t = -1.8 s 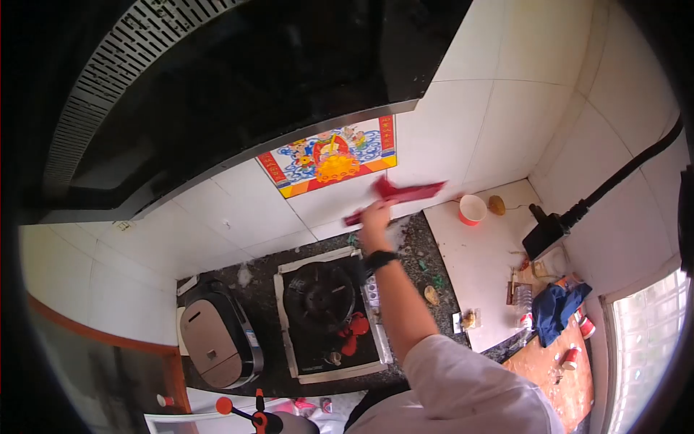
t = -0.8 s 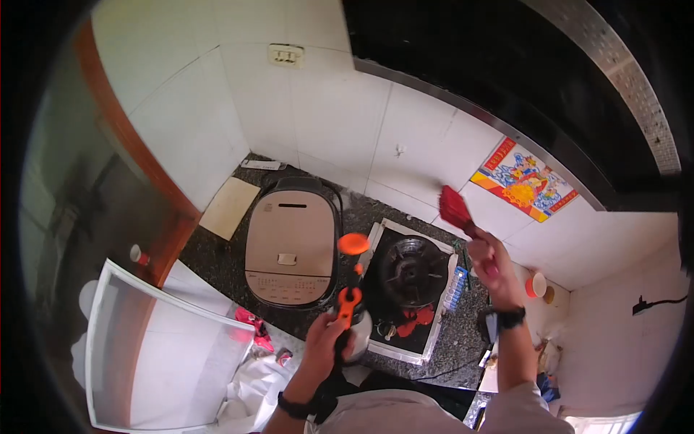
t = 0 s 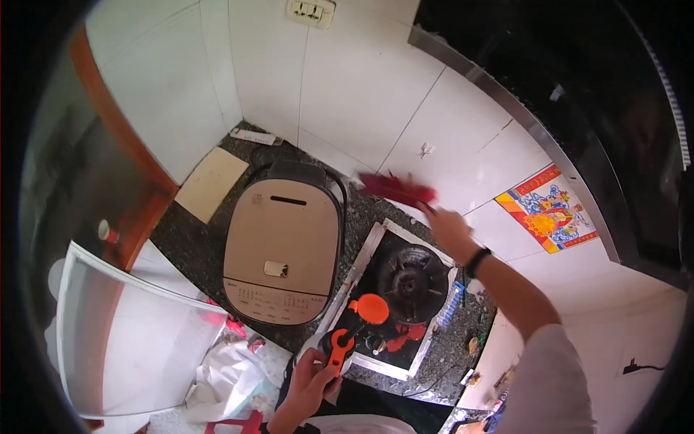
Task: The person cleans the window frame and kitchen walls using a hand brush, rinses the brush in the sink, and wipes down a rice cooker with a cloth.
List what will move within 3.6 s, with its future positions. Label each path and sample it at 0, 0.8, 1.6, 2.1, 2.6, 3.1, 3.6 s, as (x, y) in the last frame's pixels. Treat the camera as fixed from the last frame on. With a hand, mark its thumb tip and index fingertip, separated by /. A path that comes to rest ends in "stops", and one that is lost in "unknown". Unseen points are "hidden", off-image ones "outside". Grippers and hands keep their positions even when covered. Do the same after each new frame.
red hand brush: (404, 193) (492, 247) (477, 236) (500, 258) (434, 193) (505, 240) (537, 286)
pump spray bottle with orange and black top: (331, 349) (298, 356) (287, 358) (291, 361) (312, 366) (334, 376) (349, 366)
left hand: (333, 366)/(327, 363) (295, 380)/(291, 373) (282, 386)/(279, 378) (276, 382)/(274, 374) (297, 392)/(294, 378) (317, 398)/(311, 390) (330, 379)/(321, 373)
right hand: (440, 221)/(427, 202) (516, 256)/(501, 244) (512, 251)/(494, 235) (531, 272)/(515, 259) (491, 228)/(470, 211) (544, 257)/(527, 244) (554, 304)/(545, 289)

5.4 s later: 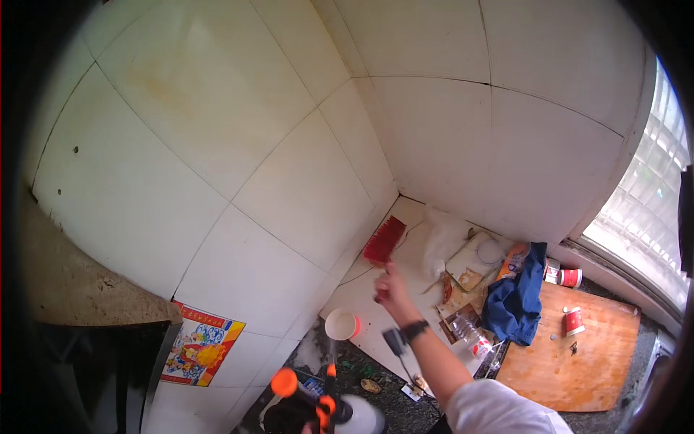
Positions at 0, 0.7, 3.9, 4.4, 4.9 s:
red hand brush: (384, 247) (447, 253) hidden hidden hidden
pump spray bottle with orange and black top: (345, 414) (394, 281) hidden hidden hidden
left hand: (321, 429)/(327, 430) (365, 265)/(373, 271) unknown
right hand: (388, 263)/(384, 264) (470, 282)/(461, 271) unknown

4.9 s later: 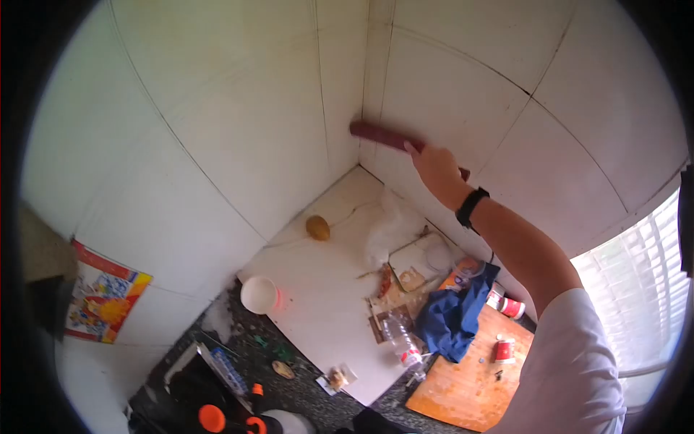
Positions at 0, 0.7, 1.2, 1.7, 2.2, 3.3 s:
red hand brush: hidden (486, 225) (549, 307) (485, 270) (464, 239) (230, 279)
pump spray bottle with orange and black top: hidden (286, 430) outside outside outside (230, 381)

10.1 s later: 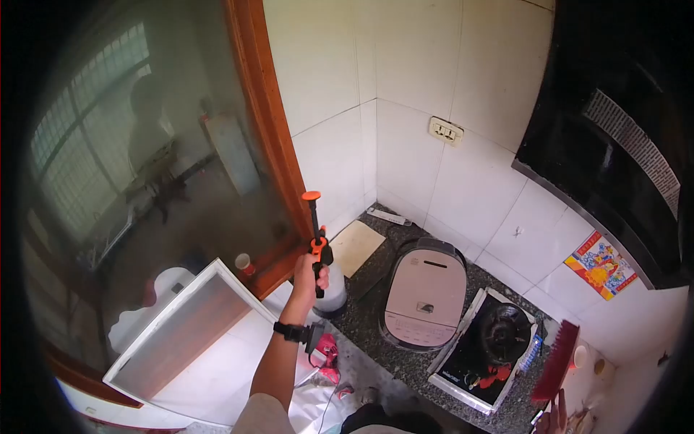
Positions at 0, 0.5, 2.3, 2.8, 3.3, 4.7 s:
red hand brush: (554, 369) (480, 320) hidden (329, 139) (328, 206) (324, 237)
pump spray bottle with orange and black top: (327, 279) (350, 257) hidden (277, 299) (272, 311) (275, 319)
left hand: (317, 260)/(320, 265) (336, 238)/(341, 238) unknown
right hand: (559, 406)/(559, 394) (505, 365)/(496, 351) unknown

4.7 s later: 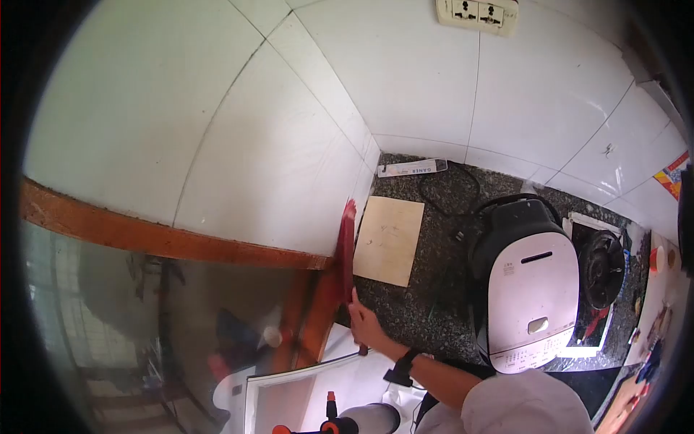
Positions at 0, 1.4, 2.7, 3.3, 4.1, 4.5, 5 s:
red hand brush: (346, 260) (356, 238) (339, 304) (367, 360) (429, 249) (424, 271) (391, 432)
pump spray bottle with orange and black top: (358, 421) (361, 426) outside outside outside outside outside
beige sheet of paper: (388, 240) (388, 240) (388, 240) (388, 240) (388, 240) (381, 254) (378, 433)
left hand: outside/(328, 428) outside/(339, 432) outside outside outside outside outside
right hand: (348, 298)/(344, 292) (352, 272)/(359, 261) (340, 328)/(339, 325) (380, 381)/(382, 372) (395, 280)/(400, 279) (389, 286)/(399, 288) outside/(401, 433)

